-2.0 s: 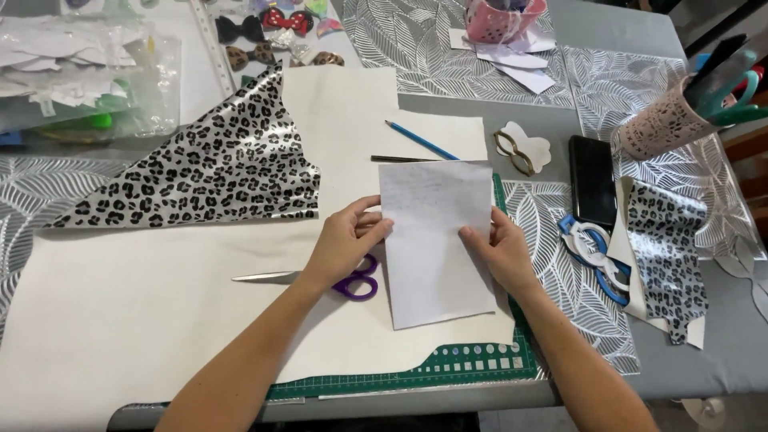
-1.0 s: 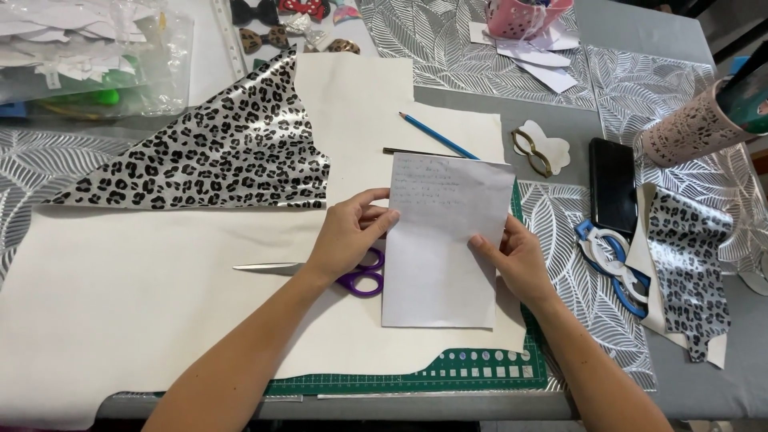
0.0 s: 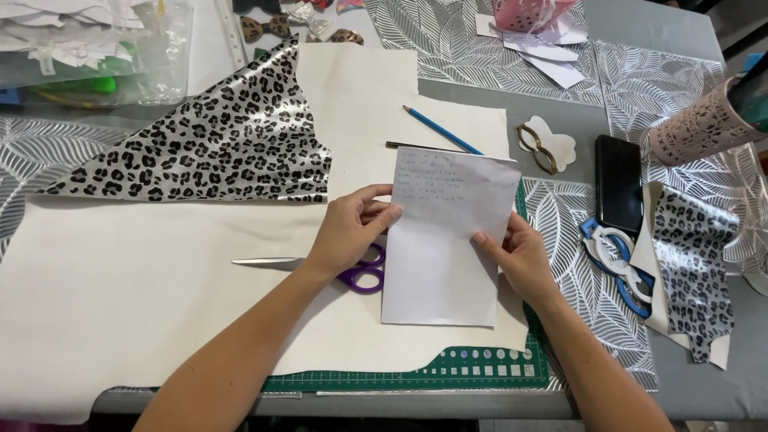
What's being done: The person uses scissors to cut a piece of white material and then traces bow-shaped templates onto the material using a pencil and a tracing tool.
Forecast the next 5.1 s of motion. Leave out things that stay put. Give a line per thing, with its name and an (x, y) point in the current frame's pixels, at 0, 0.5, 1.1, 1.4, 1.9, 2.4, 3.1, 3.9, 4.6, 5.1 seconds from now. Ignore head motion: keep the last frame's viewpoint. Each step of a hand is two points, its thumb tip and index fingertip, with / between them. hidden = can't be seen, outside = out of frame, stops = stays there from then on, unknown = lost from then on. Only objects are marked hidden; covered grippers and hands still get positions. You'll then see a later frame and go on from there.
white paper sheet with handwritten notes: (448, 238) (447, 237) (447, 237) (446, 238) (442, 195) (487, 67) (477, 73) stops
gold bow-shaped cutter: (538, 148) (538, 148) (538, 148) (538, 148) (538, 148) (538, 148) (545, 140) (459, 222) (443, 229) (443, 229)
white paper bow template with oval lobes: hidden hidden hidden hidden hidden hidden hidden (617, 251) (602, 251) (592, 251)
white plastic bow-shaped cutter: (620, 263) (620, 263) (620, 263) (620, 263) (620, 263) (620, 263) (620, 263) (620, 263) (620, 248) (611, 248)
left hand: (398, 208)/(398, 190) (398, 208)/(399, 190) (400, 208)/(400, 190) (398, 208)/(395, 182) (374, 177)/(362, 151) (404, 220)/(411, 205) (412, 226)/(417, 209) (427, 231)/(421, 204) (411, 244)/(415, 212) (411, 245)/(416, 213)
right hand: (473, 239)/(482, 212) (473, 239)/(481, 212) (474, 239)/(481, 213) (472, 239)/(480, 211) (483, 237)/(489, 203) (516, 90)/(532, 82) (548, 162)/(551, 148) (488, 228)/(466, 220) (597, 267)/(616, 260) (582, 267)/(601, 241)

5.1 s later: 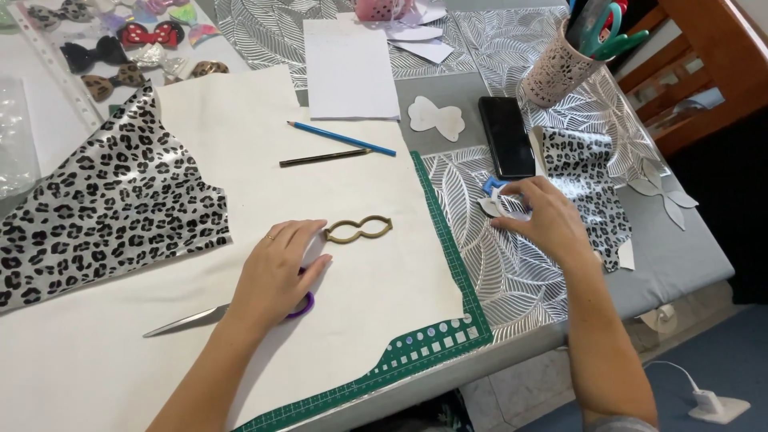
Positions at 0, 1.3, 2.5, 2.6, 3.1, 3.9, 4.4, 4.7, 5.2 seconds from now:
white paper bow template with oval lobes: (494, 209) (397, 282) (397, 282) (397, 282) (397, 282) (426, 312) stops
white plastic bow-shaped cutter: (509, 200) (449, 200) (528, 210) stops
dark black-and-gold pencil: (325, 157) (325, 157) (325, 157) (324, 159) (474, 237) (480, 310) (499, 340) (492, 338) (494, 336)
left hand: (325, 258)/(322, 226) (319, 253)/(317, 228) (319, 256)/(317, 230) (315, 255)/(313, 229) (357, 272)/(347, 263) (404, 308)/(396, 315) (409, 308)/(392, 317) stops
right hand: (491, 225)/(501, 196) (436, 228)/(433, 177) (374, 157)/(368, 152) (349, 155)/(342, 147) (439, 202)/(425, 187) (448, 303)/(444, 292) (480, 312)/(459, 303) (472, 315)/(450, 304) (472, 314)/(453, 307)

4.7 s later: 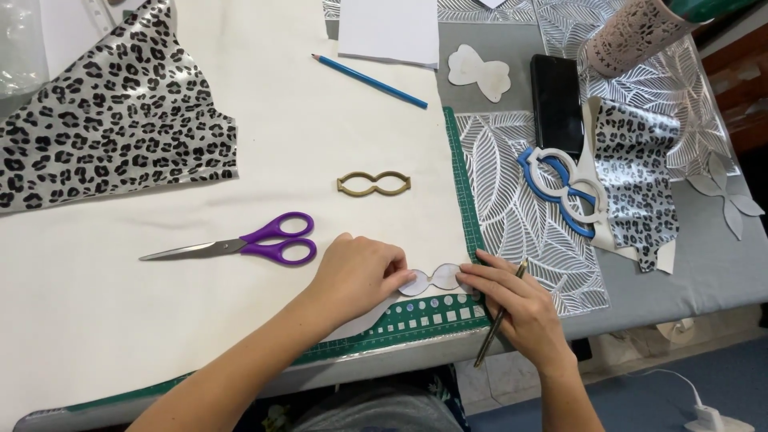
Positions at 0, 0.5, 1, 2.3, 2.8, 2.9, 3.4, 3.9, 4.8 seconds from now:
white paper bow template with oval lobes: (430, 280) (429, 279) (429, 279) (410, 296) (412, 297) (413, 296) (412, 294) (415, 294) (422, 290)
dark black-and-gold pencil: (498, 318) (499, 315) (499, 315) (439, 258) (440, 262) (443, 262) (446, 262) (454, 266) (480, 284)
left hand: (417, 275)/(398, 280) (417, 270)/(397, 279) (414, 274)/(400, 265) (463, 351)/(454, 315) (465, 349)/(453, 314) (465, 351)/(453, 313) (463, 353)/(453, 313) (461, 351)/(453, 308) (461, 351)/(452, 304)
right hand: (481, 290)/(460, 275) (482, 289)/(463, 279) (480, 288)/(462, 279) (397, 289)/(408, 275) (398, 287)/(410, 277) (399, 288)/(410, 276) (399, 282)/(410, 274) (406, 280)/(415, 278) (427, 282)/(439, 282)

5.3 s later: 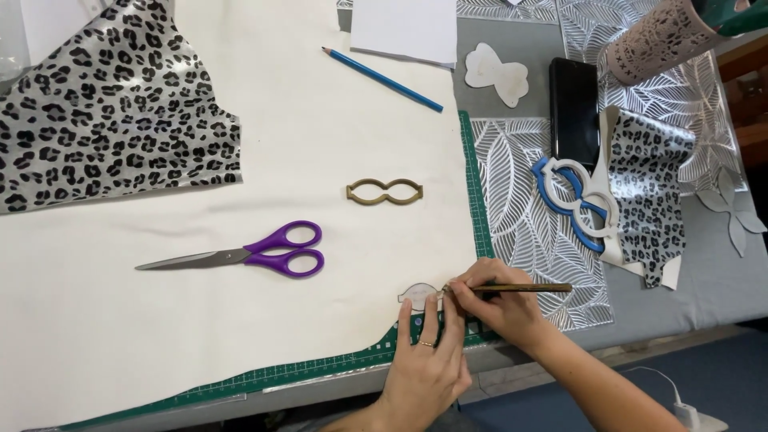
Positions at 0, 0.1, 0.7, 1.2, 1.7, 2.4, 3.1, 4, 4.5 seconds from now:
white paper bow template with oval lobes: (432, 296) (431, 296) (438, 294) (439, 293) (439, 294) (462, 288) (459, 284) (427, 293) (435, 295)
dark black-and-gold pencil: (509, 288) (508, 285) (525, 286) (544, 302) (548, 302) (560, 289) (471, 329) (484, 291) (496, 280)
left hand: (463, 357)/(462, 310) (465, 358)/(462, 311) (473, 355)/(468, 297) (477, 347)/(474, 289) (474, 345)/(475, 289) (438, 309)/(452, 299) (422, 294)/(445, 296) (414, 296)/(441, 291) (415, 301)/(452, 292)
right hand: (455, 287)/(465, 289) (454, 287)/(468, 287) (470, 279)/(477, 280) (486, 286)/(495, 287) (491, 284)/(505, 287) (511, 281)/(526, 278) (428, 311)/(442, 314) (445, 292)/(462, 294) (454, 290)/(470, 289)

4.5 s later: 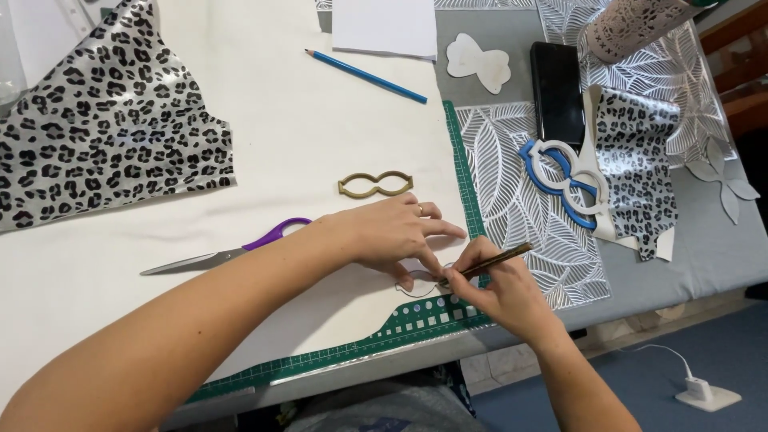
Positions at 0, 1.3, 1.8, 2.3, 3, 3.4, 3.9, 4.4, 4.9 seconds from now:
white paper bow template with oval lobes: (427, 283) (437, 287) (438, 286) (437, 280) (434, 245) stops
dark black-and-gold pencil: (485, 264) (515, 234) (534, 234) (491, 280) (490, 256) (515, 274) (506, 272) stops
left hand: (408, 290)/(444, 279) (417, 279)/(452, 284) (416, 275)/(455, 282) (412, 291)/(406, 265) (409, 238)/(400, 242) (406, 236)/(396, 243) (405, 238)/(395, 245) (404, 238)/(392, 246) (404, 239)/(397, 226)
right hand: (445, 276)/(460, 275) (477, 252)/(493, 249) (493, 249)/(506, 242) (461, 290)/(469, 264) (464, 245)/(465, 230) (497, 247)/(477, 241) (486, 255)/(464, 246) stops

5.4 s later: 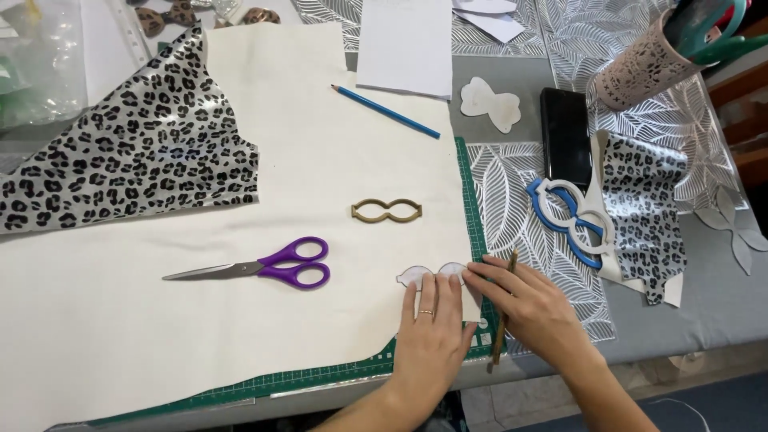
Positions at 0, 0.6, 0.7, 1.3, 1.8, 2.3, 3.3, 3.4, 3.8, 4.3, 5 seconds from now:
white paper bow template with oval lobes: (433, 275) (414, 283) (414, 282) (417, 281) (413, 281) (411, 280) (419, 278) (419, 278) (429, 277) stops
dark black-and-gold pencil: (504, 310) (439, 232) (436, 238) (442, 243) (443, 246) (452, 246) (488, 262) (487, 260) (502, 255) (527, 274) (531, 279)
left hand: (475, 321)/(456, 276) (479, 342)/(454, 285) (479, 342)/(453, 288) (479, 345)/(455, 288) (473, 346)/(454, 293) (471, 344)/(452, 289) (470, 343)/(450, 288) (470, 343)/(451, 287) (465, 341)/(455, 283) (474, 335)/(463, 273) (470, 331)/(464, 273)
right hand: (497, 290)/(467, 272) (413, 259)/(418, 246) (403, 261)/(413, 251) (407, 260)/(417, 254) (408, 262)/(419, 255) (415, 259)/(427, 254) (448, 270)/(456, 267) (447, 268)/(457, 267) (462, 259)/(471, 257) (482, 268)/(493, 267) (489, 269)/(499, 272)

